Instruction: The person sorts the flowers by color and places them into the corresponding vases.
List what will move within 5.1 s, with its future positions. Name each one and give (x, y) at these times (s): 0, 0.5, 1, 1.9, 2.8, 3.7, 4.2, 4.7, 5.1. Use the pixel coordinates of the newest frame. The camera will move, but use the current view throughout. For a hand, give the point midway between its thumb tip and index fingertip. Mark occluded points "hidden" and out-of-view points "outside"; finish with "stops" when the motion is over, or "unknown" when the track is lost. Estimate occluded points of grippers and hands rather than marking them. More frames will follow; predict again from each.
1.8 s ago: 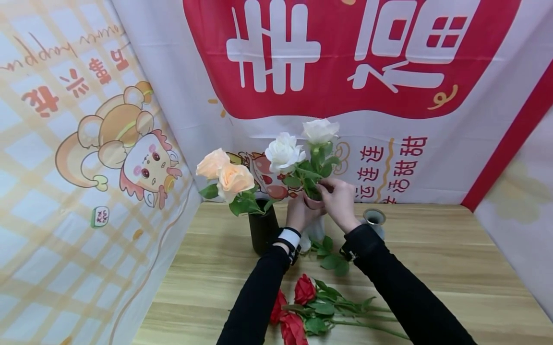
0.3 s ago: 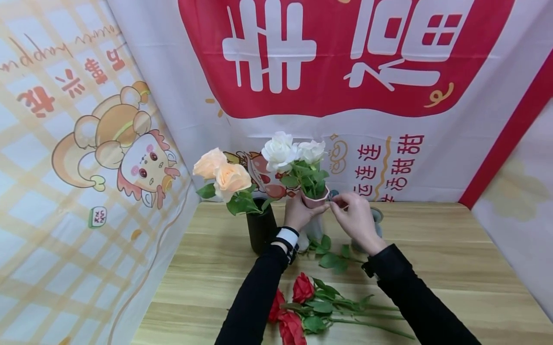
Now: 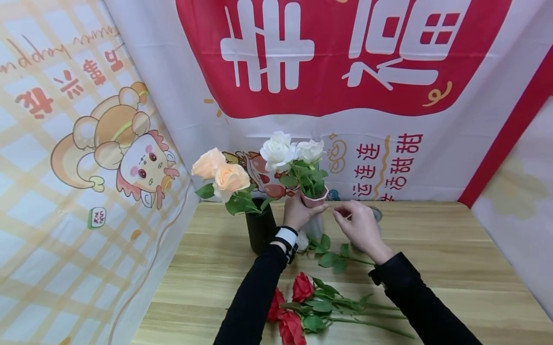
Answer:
white rose: (330, 253) (330, 253) (330, 253) (330, 253) (329, 252) (332, 260) (336, 263) (341, 253) (349, 253)
right hand: (329, 212) (331, 235) (331, 243) (335, 253) (333, 256) (338, 262) (344, 264) (351, 253) (358, 259)

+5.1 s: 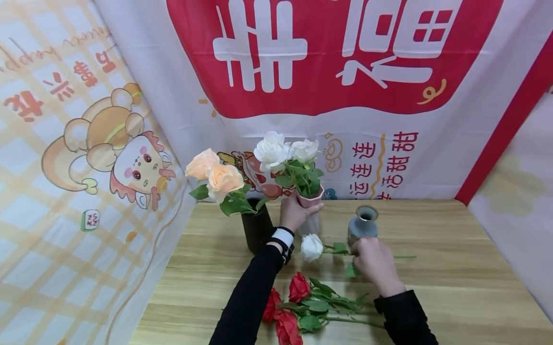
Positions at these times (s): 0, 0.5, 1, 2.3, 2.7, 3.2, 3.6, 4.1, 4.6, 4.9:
white rose: (345, 252) (348, 248) (347, 233) (351, 190) (352, 183) (363, 174) (373, 167) (400, 168) (383, 167) (369, 167)
right hand: (353, 258) (357, 252) (356, 240) (342, 214) (340, 205) (346, 190) (352, 182) (371, 170) (356, 171) (338, 175)

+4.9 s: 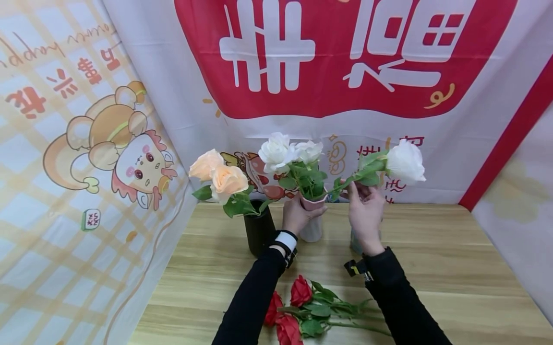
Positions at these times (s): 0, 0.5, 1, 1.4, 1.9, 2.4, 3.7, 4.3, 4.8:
white rose: (375, 171) (330, 182) (312, 171) (314, 172) (314, 173) (324, 173) (335, 182) stops
right hand: (345, 179) (313, 186) (304, 188) (306, 191) (306, 192) (311, 193) (344, 258) (349, 290) (351, 290)

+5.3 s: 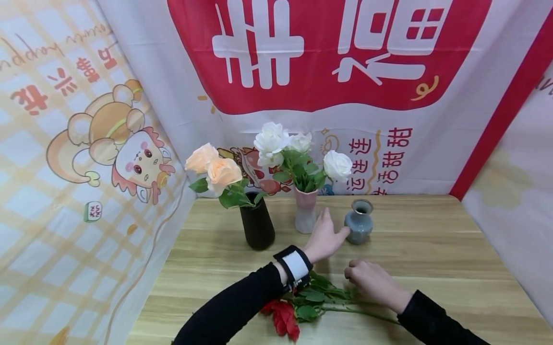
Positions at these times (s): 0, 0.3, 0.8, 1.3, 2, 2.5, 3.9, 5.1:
red rose: (323, 287) (323, 287) (323, 287) (325, 291) (327, 293) (334, 292) (358, 281) (353, 240)
left hand: (331, 215) (341, 215) (351, 219) stops
right hand: (347, 280) (344, 284) (343, 290) (342, 293) (343, 290) (352, 289) (374, 266) (371, 238)

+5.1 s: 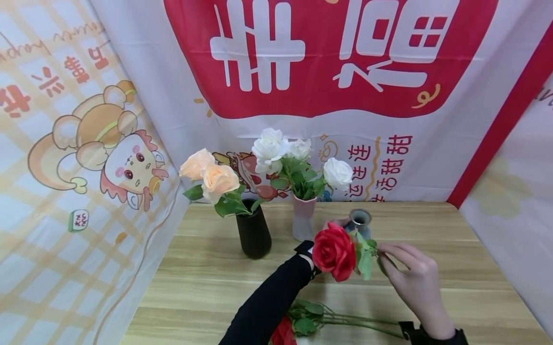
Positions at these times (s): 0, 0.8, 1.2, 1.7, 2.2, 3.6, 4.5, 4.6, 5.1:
red rose: (354, 251) (389, 210) (421, 190) (430, 178) (439, 182) (362, 183) (370, 189) stops
right hand: (374, 249) (377, 230) (390, 214) (390, 193) (394, 189) (356, 204) (372, 218) (373, 221) (365, 236)

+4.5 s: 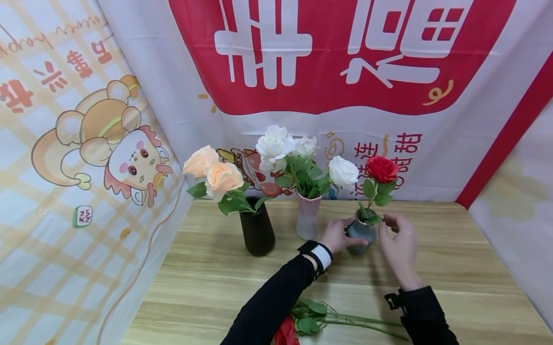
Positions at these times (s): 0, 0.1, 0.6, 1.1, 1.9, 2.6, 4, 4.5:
right hand: (379, 219) (379, 222) (371, 237) (353, 267) (338, 315) (335, 318) (340, 318) (349, 316)

